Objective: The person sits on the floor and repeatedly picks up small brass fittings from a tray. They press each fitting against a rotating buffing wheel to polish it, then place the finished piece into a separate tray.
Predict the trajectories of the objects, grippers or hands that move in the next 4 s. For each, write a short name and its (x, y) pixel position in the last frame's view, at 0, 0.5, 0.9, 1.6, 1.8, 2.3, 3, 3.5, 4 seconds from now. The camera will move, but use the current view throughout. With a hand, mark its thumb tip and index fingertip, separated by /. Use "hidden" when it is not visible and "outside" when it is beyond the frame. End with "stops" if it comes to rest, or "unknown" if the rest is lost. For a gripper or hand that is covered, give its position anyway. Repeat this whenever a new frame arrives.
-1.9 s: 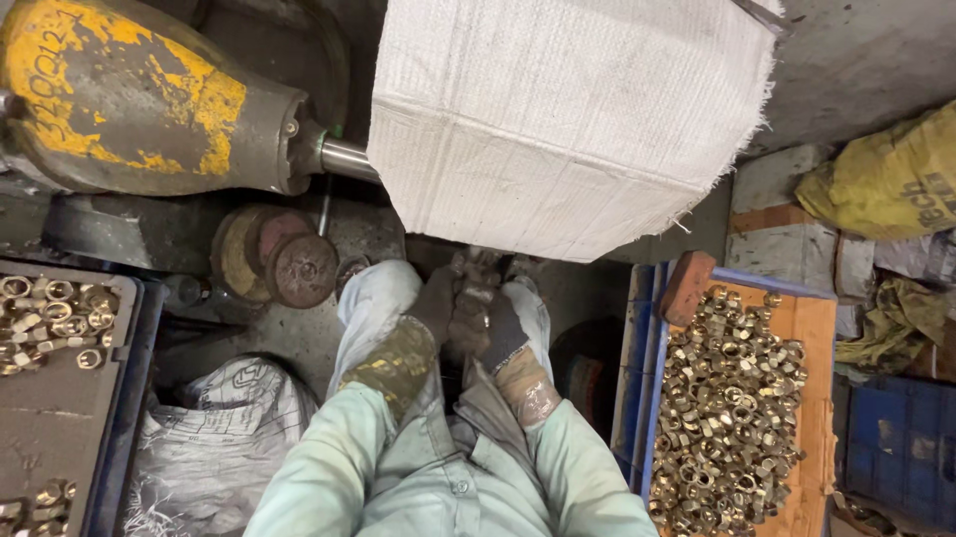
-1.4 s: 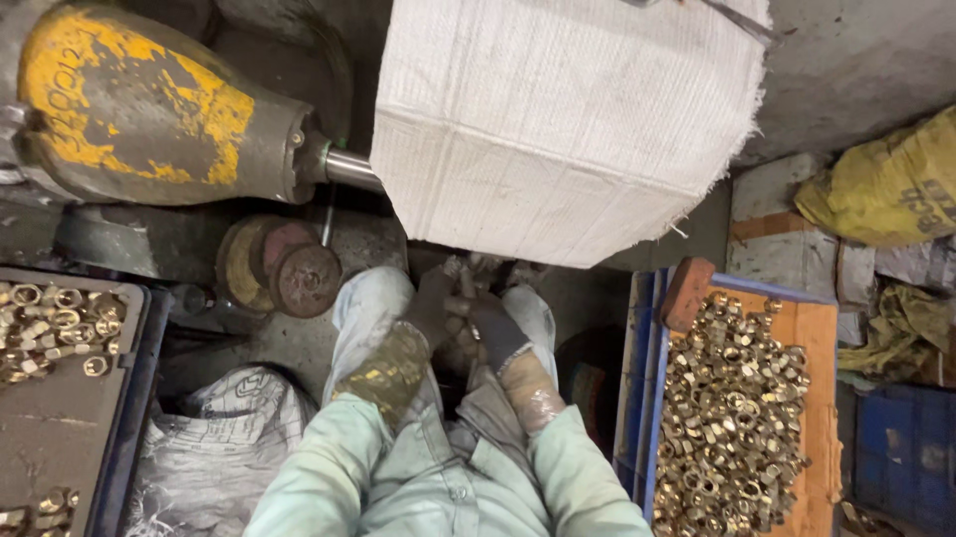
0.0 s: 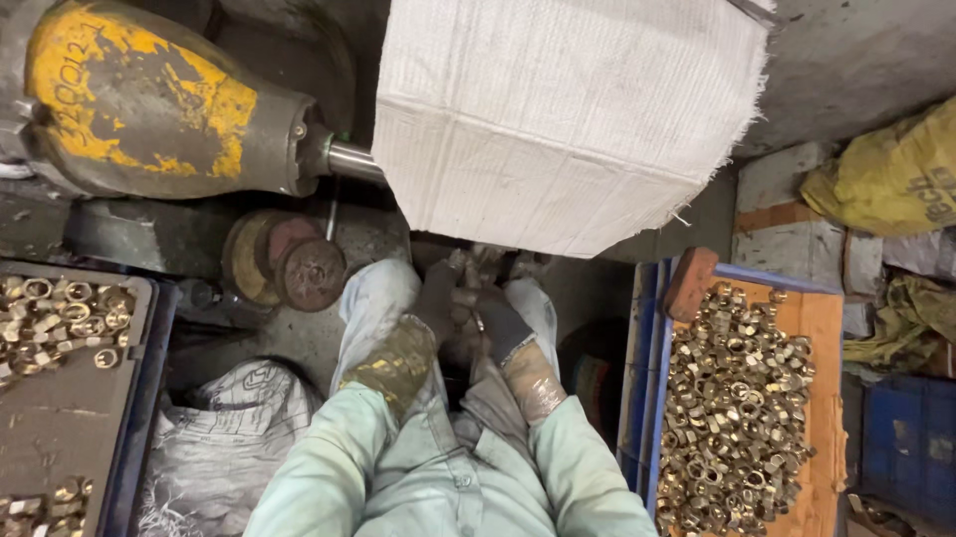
metal holding rod: (472, 283) hidden hidden hidden (470, 287) hidden hidden (322, 443) (271, 437)
left hand: (454, 260)/(474, 276) (460, 261)/(472, 285) (462, 272)/(476, 289) (466, 264)/(469, 289) (451, 263)/(468, 277) (453, 259)/(472, 276) (455, 269)/(470, 290) (302, 424)/(301, 373) outside
right hand: (462, 292)/(459, 288) (472, 287)/(465, 289) (489, 294)/(472, 291) (476, 283)/(476, 295) (465, 296)/(460, 299) (466, 293)/(458, 298) (478, 293)/(470, 296) (324, 486)/(312, 458) (272, 464)/(275, 452)

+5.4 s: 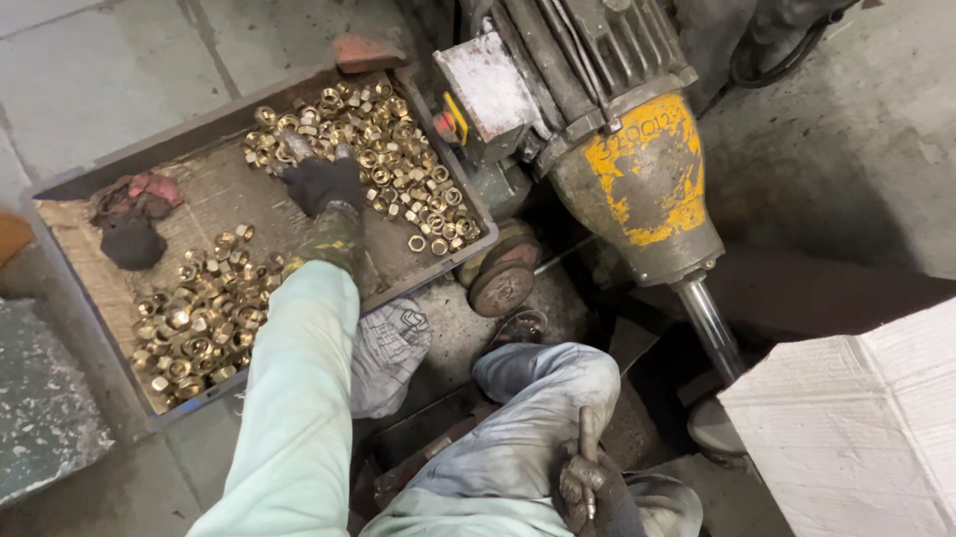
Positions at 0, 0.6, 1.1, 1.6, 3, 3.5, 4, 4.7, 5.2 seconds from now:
metal holding rod: (587, 445) (574, 440) (569, 439) (572, 440) (588, 451) (584, 452) (586, 476) outside outside
handful of brass fittings: hidden hidden hidden hidden hidden (326, 233) (446, 335) (656, 504) outside
left hand: (345, 150)/(308, 167) (344, 164)/(311, 172) (331, 171)/(300, 179) (313, 146)/(308, 145) (301, 240)/(306, 228) (332, 228)/(328, 224) (454, 308)/(476, 290) (665, 483)/(693, 493) outside
right hand: (578, 463)/(568, 451) (561, 452)/(562, 429) (561, 460)/(554, 435) (559, 456)/(552, 446) (573, 463)/(564, 448) (573, 463)/(566, 449) (572, 497)/(563, 471) outside outside

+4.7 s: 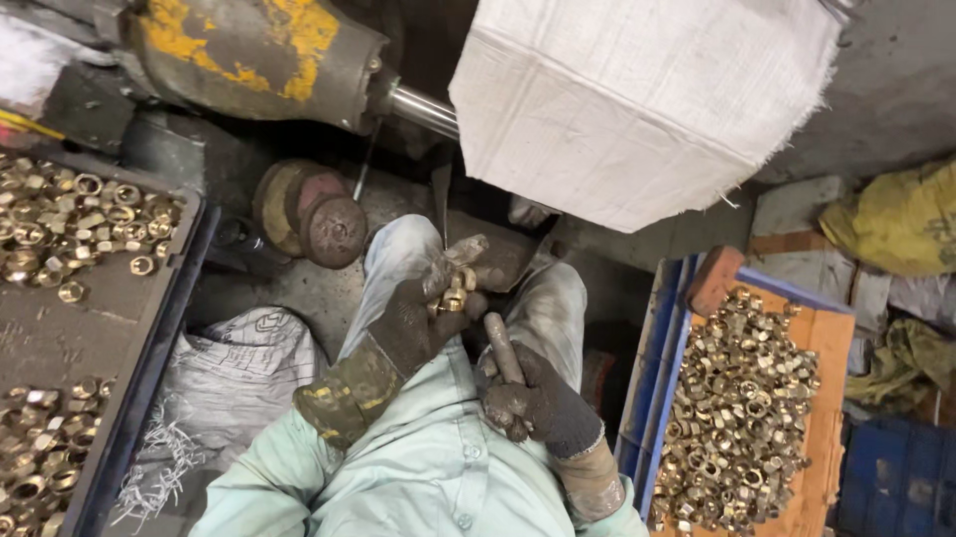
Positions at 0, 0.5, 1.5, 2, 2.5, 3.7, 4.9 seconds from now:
metal holding rod: (505, 355) (512, 358) (520, 362) (525, 352) (526, 385) (494, 293) (531, 302)
red-brown polishing compound bar: (714, 280) (714, 280) (714, 280) (714, 280) (754, 278) (509, 272) (715, 283)
handful of brass fittings: (454, 292) (464, 332) (467, 308) (494, 342) (496, 355) (459, 286) (494, 296)
brass fitting: hidden hidden (515, 328) (521, 342) (527, 354) (475, 262) (513, 268)
left hand: (441, 273)/(479, 258) (490, 310)/(513, 280) (491, 316)/(482, 257) (525, 317)/(541, 309) (525, 343)/(542, 346) (465, 291)/(478, 257) (516, 286)/(519, 253)
right hand: (493, 389)/(485, 371) (501, 395)/(507, 381) (496, 380)/(495, 356) (503, 369)/(505, 345) (704, 301)/(715, 310) (504, 261)/(497, 259) (620, 292)/(620, 285)

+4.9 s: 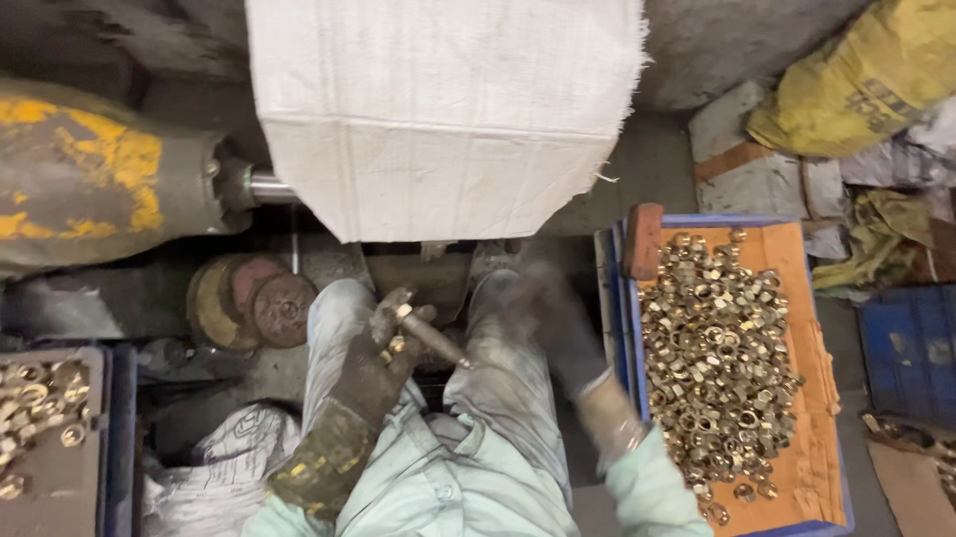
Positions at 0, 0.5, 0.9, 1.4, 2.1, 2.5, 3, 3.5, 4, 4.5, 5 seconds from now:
metal holding rod: (433, 339) (443, 367) (434, 363) hidden hidden (409, 277) (410, 278) (411, 278) (413, 279) hidden hidden
handful of brass fittings: (393, 348) (374, 353) (387, 356) (406, 307) hidden hidden hidden hidden hidden hidden hidden
brass fitting: (403, 312) (415, 338) (417, 333) hidden hidden hidden hidden hidden hidden hidden hidden
left hand: (410, 331)/(406, 294) (366, 337)/(369, 294) (386, 312)/(422, 303) (398, 272)/(425, 275) (408, 266)/(420, 280) (388, 261)/(410, 272) (406, 270)/(413, 281) (403, 268)/(422, 274) (393, 265)/(413, 273) (401, 269)/(416, 280) (410, 262)/(413, 268)
right hand: (513, 300)/(513, 291) (452, 395)/(434, 367) (441, 401)/(419, 359) (405, 313)/(402, 321) (406, 285)/(410, 292) (402, 292)/(395, 287) (417, 285)/(408, 293) (414, 281)/(404, 281) (403, 293)/(395, 283) (414, 290)/(403, 295) (436, 281)/(412, 285)

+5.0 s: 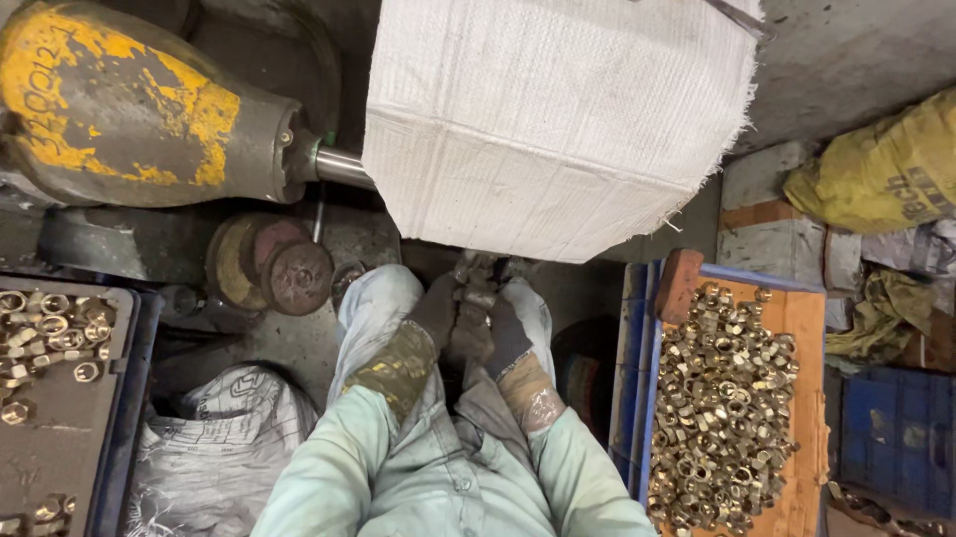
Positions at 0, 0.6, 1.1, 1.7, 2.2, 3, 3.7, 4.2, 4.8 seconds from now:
metal holding rod: hidden hidden (477, 281) (473, 277) (468, 285) (471, 284) (483, 359) (388, 425) (290, 453)
brass fitting: hidden hidden hidden hidden hidden hidden (470, 326) (361, 405) hidden
left hand: (466, 271)/(470, 279) (467, 268)/(463, 279) (451, 276)/(469, 288) (451, 265)/(467, 283) (451, 267)/(466, 279) (454, 267)/(468, 286) (438, 327)/(452, 300) (369, 421)/(383, 376) outside
right hand: (490, 296)/(466, 295) (467, 295)/(458, 295) (467, 295)/(457, 297) (464, 295)/(460, 294) (465, 295)/(458, 294) (462, 301)/(453, 304) (477, 390)/(455, 366) (386, 471)/(369, 431) (308, 486)/(304, 474)

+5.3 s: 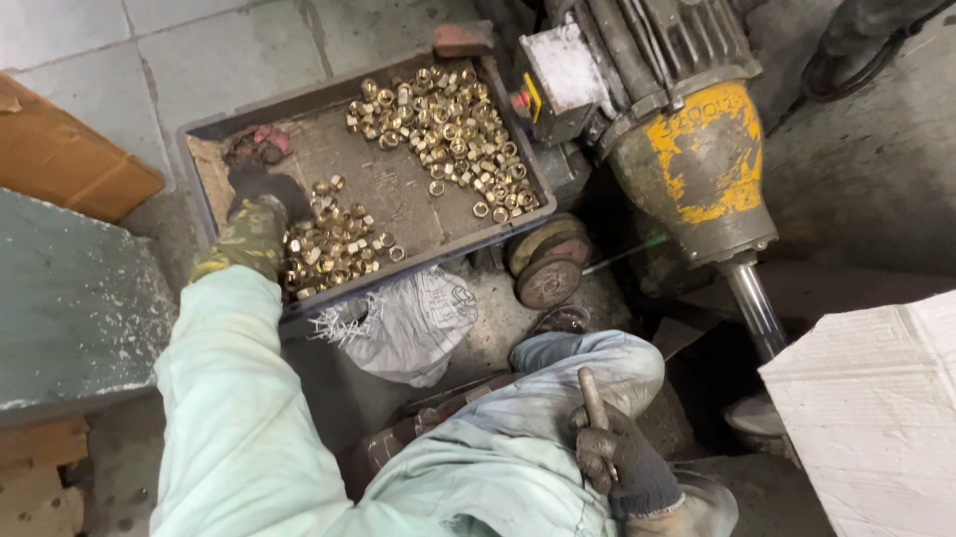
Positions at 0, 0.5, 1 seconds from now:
metal holding rod: (595, 406) (598, 421) (643, 479)
handful of brass fittings: hidden (444, 286) (633, 426)
left hand: (301, 208)/(290, 194) (451, 274)/(470, 265) (637, 435)/(684, 408)
right hand: (586, 437)/(576, 423) (590, 451)/(579, 435) (615, 507)/(615, 495)

